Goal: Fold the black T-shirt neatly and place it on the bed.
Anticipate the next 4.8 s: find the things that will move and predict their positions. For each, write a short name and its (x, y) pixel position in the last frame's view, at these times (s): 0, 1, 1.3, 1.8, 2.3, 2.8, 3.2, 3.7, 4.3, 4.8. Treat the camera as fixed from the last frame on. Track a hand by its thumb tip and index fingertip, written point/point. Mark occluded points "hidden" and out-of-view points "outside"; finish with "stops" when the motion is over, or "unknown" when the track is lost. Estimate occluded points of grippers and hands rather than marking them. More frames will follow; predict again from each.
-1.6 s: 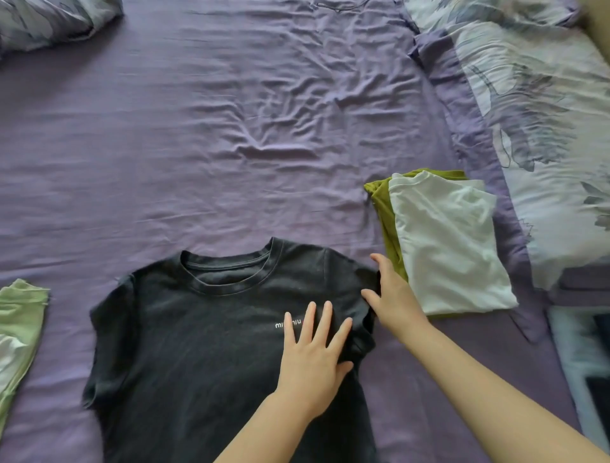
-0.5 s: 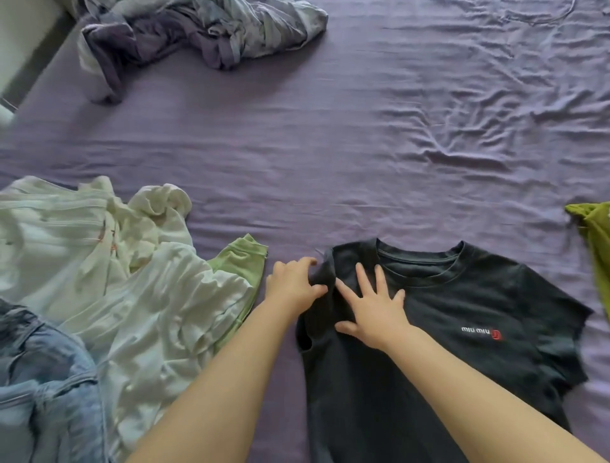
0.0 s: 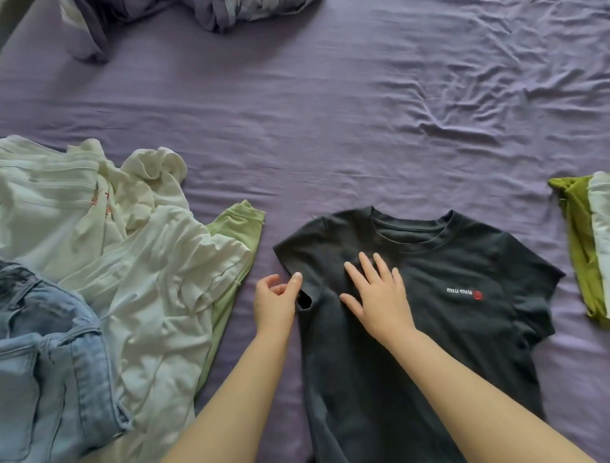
black T-shirt: (415, 358) (417, 367) (411, 375) (399, 355) (399, 355) (389, 357) (397, 344) (404, 355) (415, 344) (419, 343)
left hand: (299, 275)/(281, 277) outside outside outside/(383, 457) (442, 395)/(437, 385) (502, 308)/(494, 292) (499, 279)/(485, 252) (376, 290)/(358, 261) (294, 266)/(264, 253) (345, 263)/(328, 241)
right hand: (340, 290)/(346, 256) outside outside outside (514, 386)/(506, 370) (538, 288)/(551, 291) (517, 288)/(548, 254) (464, 283)/(455, 254) (319, 277)/(329, 235) (363, 347)/(369, 308)

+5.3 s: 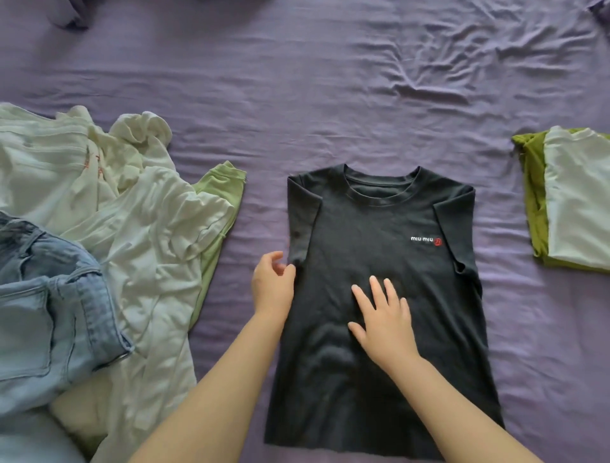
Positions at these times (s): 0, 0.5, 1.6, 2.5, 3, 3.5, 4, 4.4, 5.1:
black T-shirt: (383, 305) (385, 306) (378, 243) (364, 234) (362, 234) (351, 217) (332, 215) (335, 226) (487, 226)
left hand: (290, 266)/(281, 255) (286, 406)/(286, 417) (289, 200)/(297, 202) (447, 234)/(446, 220) (447, 268)/(434, 243) (382, 202)/(385, 196) (291, 200)/(291, 187) (315, 207)/(297, 222) (459, 213)/(473, 190)
right hand: (347, 317)/(355, 280) (333, 415)/(333, 375) (430, 198)/(435, 203) (472, 173)/(485, 161) (471, 239)/(468, 243) (397, 216)/(417, 169) (289, 239)/(292, 198) (352, 228)/(369, 218) (537, 217)/(552, 173)

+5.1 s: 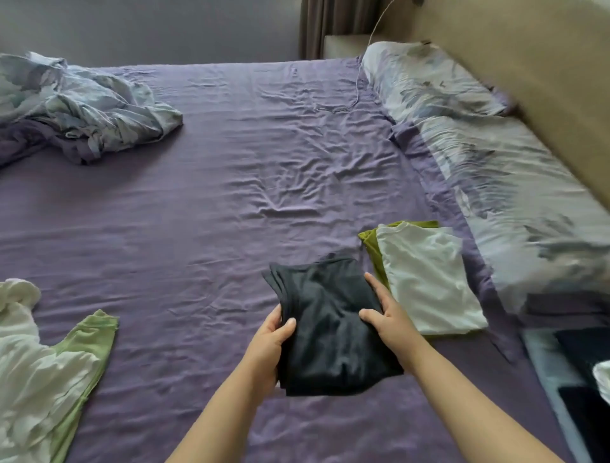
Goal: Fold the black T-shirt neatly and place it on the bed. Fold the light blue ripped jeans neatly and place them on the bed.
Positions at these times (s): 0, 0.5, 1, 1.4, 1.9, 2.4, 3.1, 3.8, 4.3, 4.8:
black T-shirt: (332, 327) (442, 266) (428, 278) stops
left hand: (296, 325)/(301, 302) (410, 262)/(412, 239) (396, 319)/(383, 291) (378, 357)/(368, 351) outside unknown
right hand: (359, 313)/(360, 274) (467, 258)/(470, 225) (458, 313)/(454, 284) (406, 339)/(398, 321) outside outside outside outside unknown

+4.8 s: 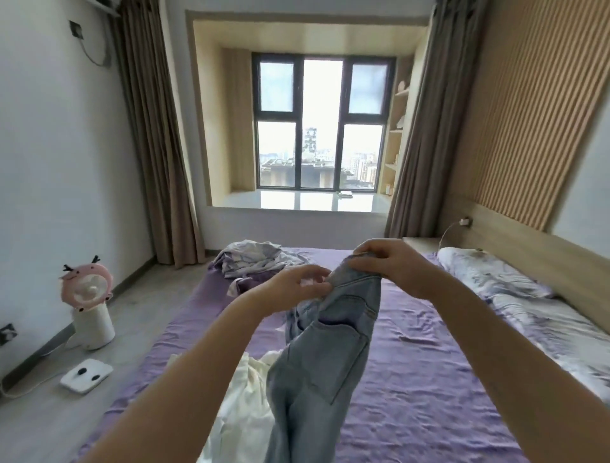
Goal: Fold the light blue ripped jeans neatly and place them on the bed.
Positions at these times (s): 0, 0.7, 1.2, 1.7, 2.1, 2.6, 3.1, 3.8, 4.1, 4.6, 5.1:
light blue ripped jeans: (319, 368) (456, 360) (548, 382) (568, 389) (545, 451) (474, 459) outside outside outside outside outside
left hand: (327, 288)/(331, 279) (491, 263)/(462, 262) (540, 294)/(532, 301) (525, 347)/(518, 343) (506, 401)/(505, 401) (434, 388)/(440, 389) (468, 418)/(467, 411) (426, 414)/(411, 402) (435, 416)/(426, 404) (448, 432)/(450, 433) (452, 436)/(453, 438)
right hand: (348, 264)/(347, 261) (493, 265)/(487, 266) (527, 276)/(511, 272) (582, 255)/(564, 256) (540, 360)/(531, 342) (471, 380)/(465, 369) (512, 418)/(512, 408) (463, 440)/(462, 436) (460, 437)/(458, 430) (463, 446)/(462, 437) (457, 444)/(457, 435)

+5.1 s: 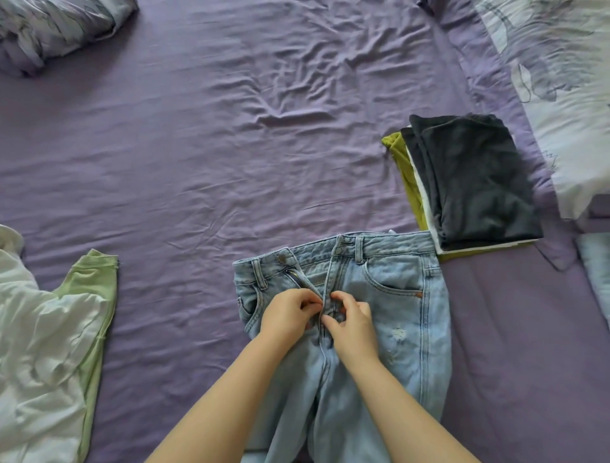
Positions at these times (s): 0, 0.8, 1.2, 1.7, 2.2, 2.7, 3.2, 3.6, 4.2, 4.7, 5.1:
light blue ripped jeans: (338, 368) (340, 372) (334, 378) (328, 377) (327, 373) (326, 373) (326, 369) (324, 365) (325, 369) outside hidden
left hand: (319, 302)/(321, 301) (318, 310)/(319, 313) (311, 313)/(315, 317) (305, 313)/(308, 316) (299, 308)/(299, 314) (302, 297)/(303, 298) (303, 307)/(302, 306) (284, 262)/(284, 262) (286, 263)/(276, 265) (270, 290)/(263, 307) unknown
right hand: (325, 312)/(331, 291) (329, 278)/(323, 263) (319, 267)/(320, 257) (312, 310)/(310, 297) (308, 319)/(325, 318) (307, 319)/(326, 318) (307, 316)/(322, 318) (307, 313)/(324, 317) (308, 254)/(302, 237) (276, 312)/(265, 301) unknown

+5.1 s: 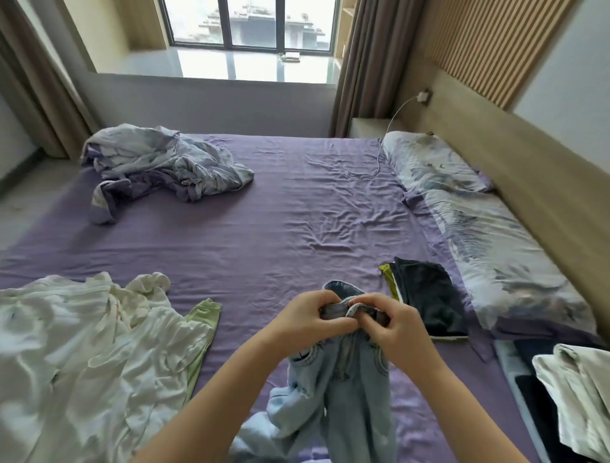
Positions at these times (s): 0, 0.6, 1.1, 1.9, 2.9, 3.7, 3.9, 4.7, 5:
light blue ripped jeans: (338, 391) outside outside (346, 420) (334, 370) (324, 145) (332, 100) outside (416, 61)
left hand: (357, 322)/(342, 320) (405, 353)/(392, 371) (422, 397)/(407, 422) (280, 341)/(250, 310) (221, 154)/(234, 184) unknown
right hand: (355, 314)/(348, 305) (402, 350)/(398, 353) (429, 393)/(418, 388) (421, 300)/(424, 299) (483, 204)/(477, 217) outside unknown

